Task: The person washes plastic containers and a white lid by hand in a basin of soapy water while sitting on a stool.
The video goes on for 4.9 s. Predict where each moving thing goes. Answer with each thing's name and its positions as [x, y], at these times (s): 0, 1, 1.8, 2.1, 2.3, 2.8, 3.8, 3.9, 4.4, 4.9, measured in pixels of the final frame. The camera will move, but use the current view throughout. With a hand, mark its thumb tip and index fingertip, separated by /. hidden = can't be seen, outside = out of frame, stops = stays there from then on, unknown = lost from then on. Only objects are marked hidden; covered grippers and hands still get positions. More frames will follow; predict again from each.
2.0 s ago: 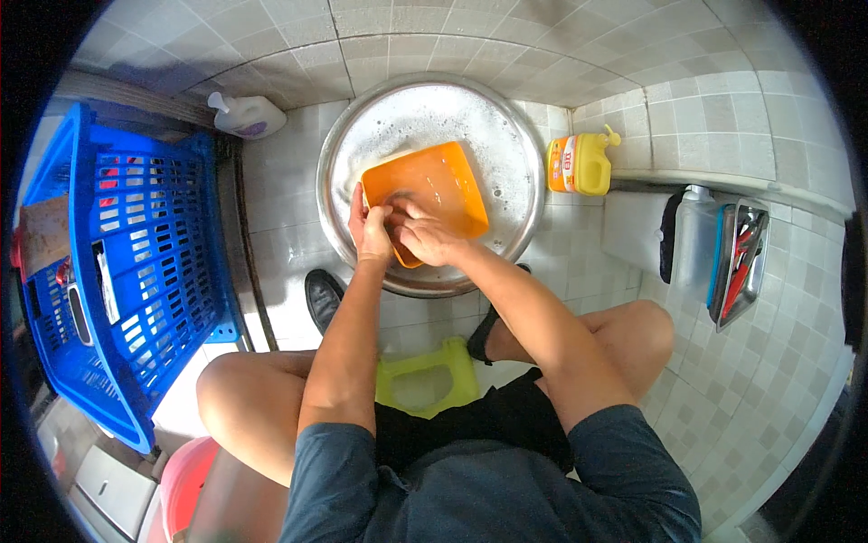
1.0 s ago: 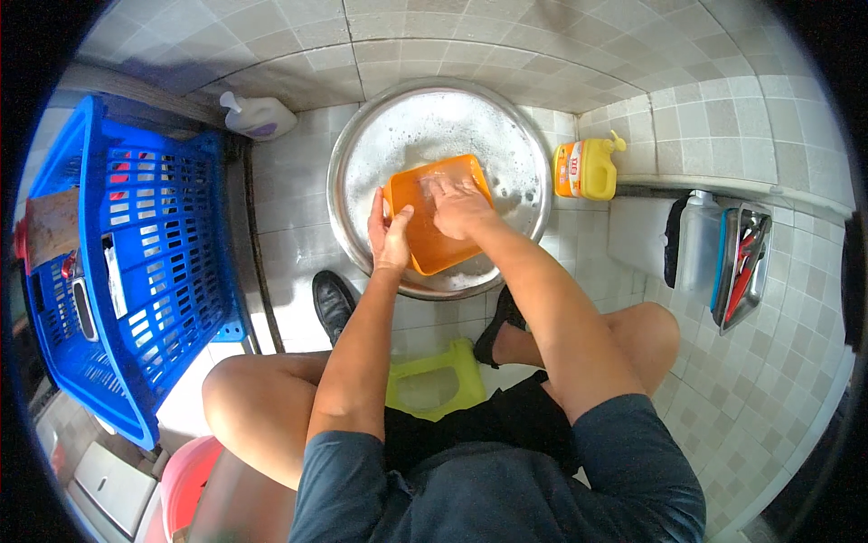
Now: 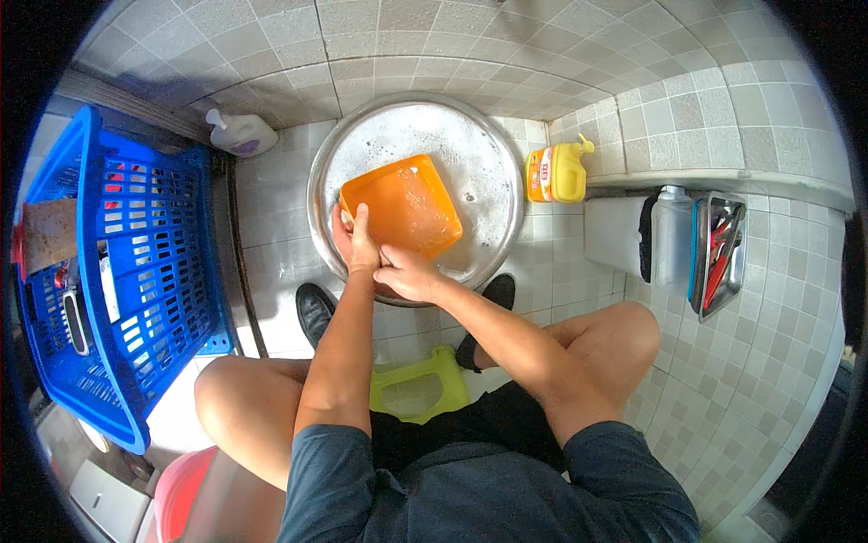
orange plastic container: [403, 208] [437, 232] [432, 213] [418, 214] [403, 206] [376, 214] [387, 214] [373, 209] [375, 188] [417, 254]
steel wool scrubber: hidden [458, 184] [480, 215] [485, 222] [461, 217] [435, 189] [422, 250] [420, 254] [395, 219] [425, 187]
left hand: [363, 206]/[342, 200] [390, 228]/[417, 231] [430, 230]/[404, 202] [463, 249]/[449, 244] [429, 217]/[426, 215] [382, 214]/[380, 191] [367, 199]/[373, 194] [352, 190]/[362, 187] [351, 184]/[371, 185] [419, 232]/[418, 221]
right hand: [378, 273]/[383, 266] [468, 188]/[468, 175] [488, 217]/[481, 211] [491, 205]/[484, 201] [474, 213]/[473, 209] [455, 198]/[447, 185] [434, 236]/[433, 243] [436, 239]/[434, 244] [391, 239]/[396, 211] [443, 178]/[412, 185]

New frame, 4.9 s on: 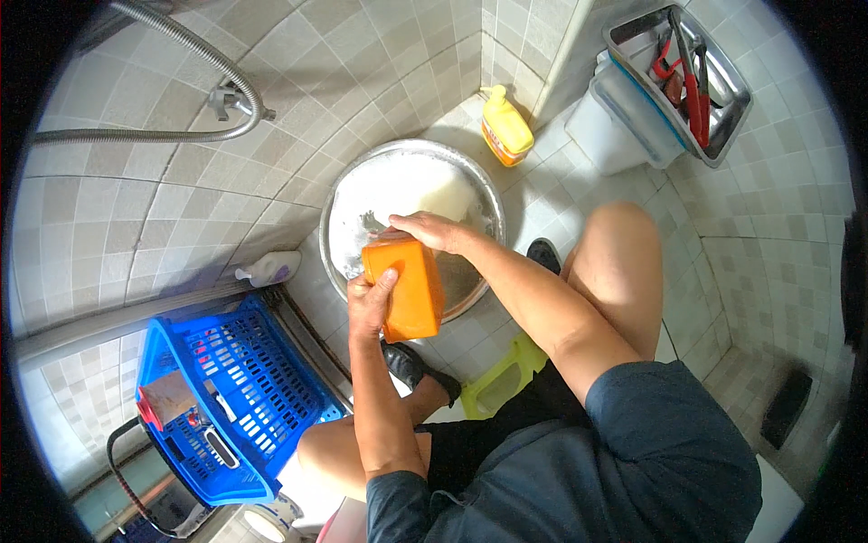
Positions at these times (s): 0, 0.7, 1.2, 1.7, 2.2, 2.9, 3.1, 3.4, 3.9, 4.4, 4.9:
orange plastic container: [404, 285] [396, 231] [396, 251] [387, 263] [400, 267] [389, 225] [394, 260] [396, 285] [393, 282] [344, 244] [358, 243]
steel wool scrubber: [385, 232] hidden hidden [381, 212] [400, 202] [397, 200] [395, 199] [370, 230] hidden hidden hidden
left hand: [391, 270]/[393, 260] [385, 276]/[388, 265] [376, 251]/[380, 235] [369, 253]/[367, 241] [385, 255]/[379, 237] [377, 248]/[374, 236] [387, 254]/[388, 246] [392, 267]/[393, 261] [365, 288]/[368, 262] [303, 264]/[309, 248] [323, 277]/[336, 252]
right hand: [387, 220]/[381, 236] [437, 204]/[409, 217] [413, 211]/[398, 210] [392, 222]/[374, 212] [403, 204]/[388, 202] [411, 224]/[401, 229] [399, 216]/[389, 200] [379, 246]/[369, 223] [418, 199]/[395, 216] [410, 210]/[390, 218] [406, 218]/[383, 233]

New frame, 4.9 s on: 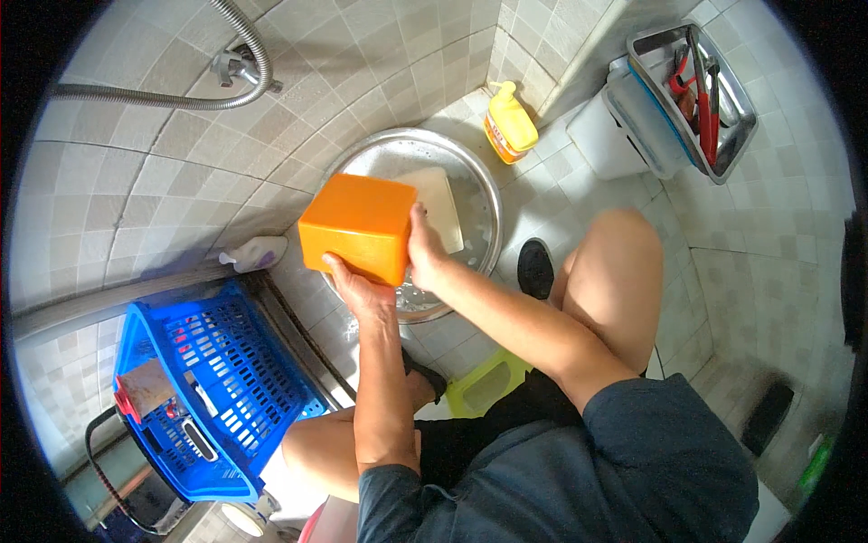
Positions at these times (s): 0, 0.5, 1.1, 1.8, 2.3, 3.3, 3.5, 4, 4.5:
orange plastic container: [358, 228] [370, 228] [385, 247] [378, 231] [398, 212] [326, 230] [327, 224] [363, 229] [373, 223]
steel wool scrubber: hidden hidden [379, 204] hidden hidden [420, 248] [429, 247] [448, 248] [456, 220]
white plastic lid: [435, 204] [435, 204] [435, 204] [435, 204] [435, 204] [373, 224] [390, 216] [403, 208] [397, 190]
left hand: [319, 261]/[334, 235] [331, 259]/[350, 232] [355, 243]/[365, 236] [437, 250]/[428, 237] [360, 242]/[318, 221] [325, 268]/[288, 258] [330, 266]/[290, 259] [374, 268]/[325, 255] [355, 267]/[347, 254]
right hand: [413, 206]/[385, 219] [434, 186]/[424, 185] [368, 227]/[372, 201] [408, 222]/[403, 199] [448, 194]/[450, 196] [425, 249]/[421, 241] [437, 249]/[432, 242] [447, 246]/[449, 242] [452, 205]/[450, 207]

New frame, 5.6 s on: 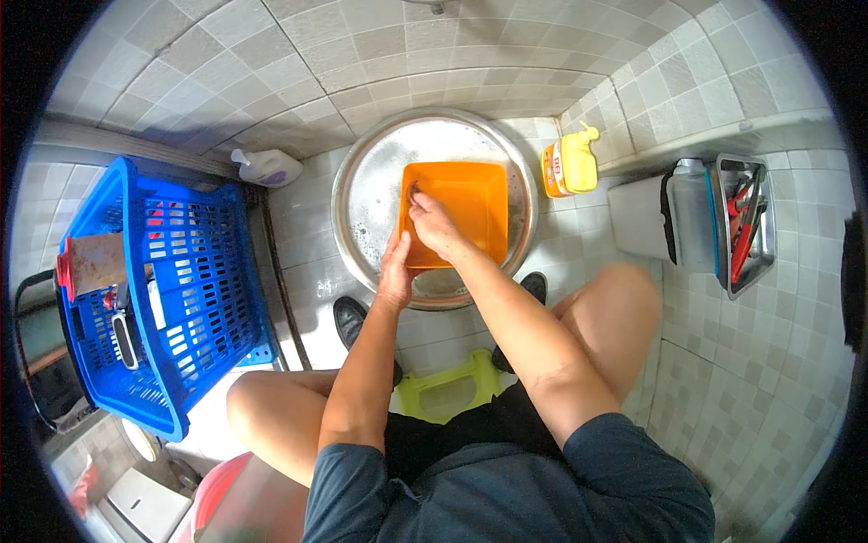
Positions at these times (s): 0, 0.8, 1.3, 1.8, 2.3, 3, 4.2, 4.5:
orange plastic container: [456, 213] [455, 206] [459, 212] [458, 227] [464, 219] [449, 218] [415, 208] [420, 212]
steel wool scrubber: [415, 198] [415, 214] [473, 203] [437, 194] [450, 202] [467, 213] [446, 242] [450, 227]
left hand: [408, 231]/[407, 216] [407, 223]/[403, 205] [410, 225]/[405, 208] [404, 233]/[407, 220] [406, 226]/[406, 210] [405, 206]/[402, 200] [381, 217]/[362, 193] [383, 225]/[370, 192]
right hand: [413, 206]/[408, 198] [411, 225]/[411, 219] [446, 222]/[463, 210] [424, 212]/[426, 190] [405, 247]/[401, 250] [450, 233]/[459, 218] [445, 263]/[453, 241] [439, 248]/[443, 228]

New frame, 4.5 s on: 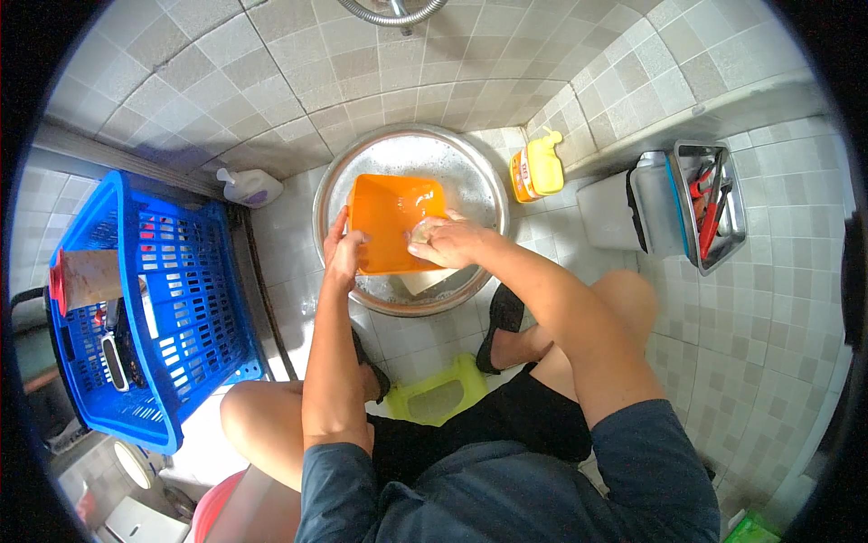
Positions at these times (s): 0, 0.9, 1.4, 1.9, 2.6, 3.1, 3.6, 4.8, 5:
orange plastic container: [396, 223] [406, 234] [395, 223] [379, 178] [409, 107] [328, 172] [346, 152] [385, 125] [394, 122]
steel wool scrubber: [425, 233] [418, 220] [407, 253] [444, 264] [433, 249] [436, 251] [446, 251] stops
white plastic lid: [429, 276] [429, 276] [429, 276] [419, 238] [415, 230] [416, 238] [432, 231] stops
left hand: [361, 236]/[347, 207] [375, 246]/[360, 212] [366, 235]/[345, 200] [376, 223]/[338, 178] [377, 187]/[319, 104] [284, 238]/[280, 207] [293, 214]/[302, 183] [338, 155]/[333, 148] [349, 151]/[341, 145]
right hand: [415, 255]/[418, 237] [416, 244]/[415, 218] [399, 271]/[410, 267] [439, 254]/[437, 253] [431, 247]/[424, 244] [432, 243]/[427, 242] [446, 182]/[446, 186] outside outside

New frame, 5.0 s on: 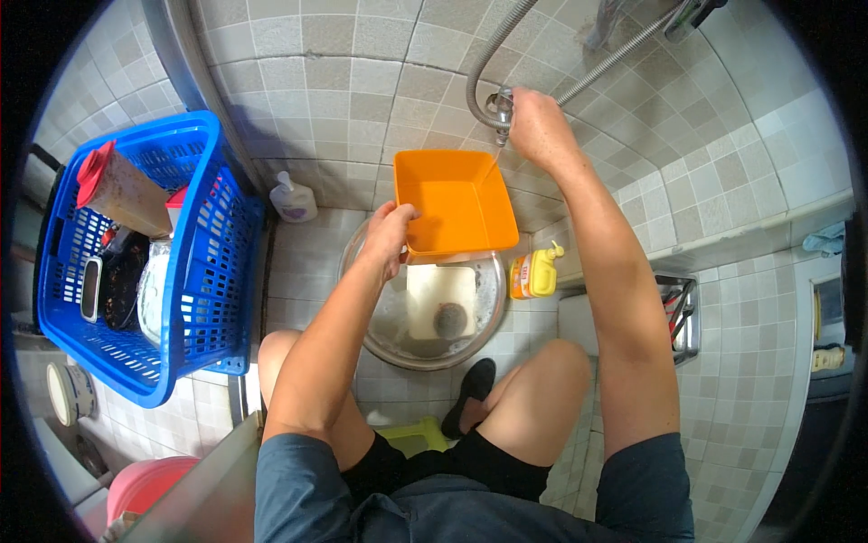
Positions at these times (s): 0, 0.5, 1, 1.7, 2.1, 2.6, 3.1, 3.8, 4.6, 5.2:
orange plastic container: [454, 204] [463, 209] [451, 200] [477, 202] [474, 216] [451, 219] [455, 235] [470, 213] [480, 211] [452, 193]
left hand: [417, 213]/[402, 204] [422, 212]/[421, 210] [421, 201]/[403, 169] [430, 200]/[436, 202] [431, 207]/[433, 202] [465, 268]/[466, 234] [453, 209]/[456, 212] [466, 229]/[473, 211] [467, 209]/[468, 191] [406, 182]/[422, 178]
right hand: [518, 115]/[515, 107] [526, 197]/[537, 182] [480, 231]/[470, 216] [517, 212]/[520, 203] [507, 245]/[532, 210] [485, 236]/[474, 234] [495, 192]/[474, 205] [504, 199]/[469, 215] [516, 186]/[503, 173] [495, 197]/[470, 207]

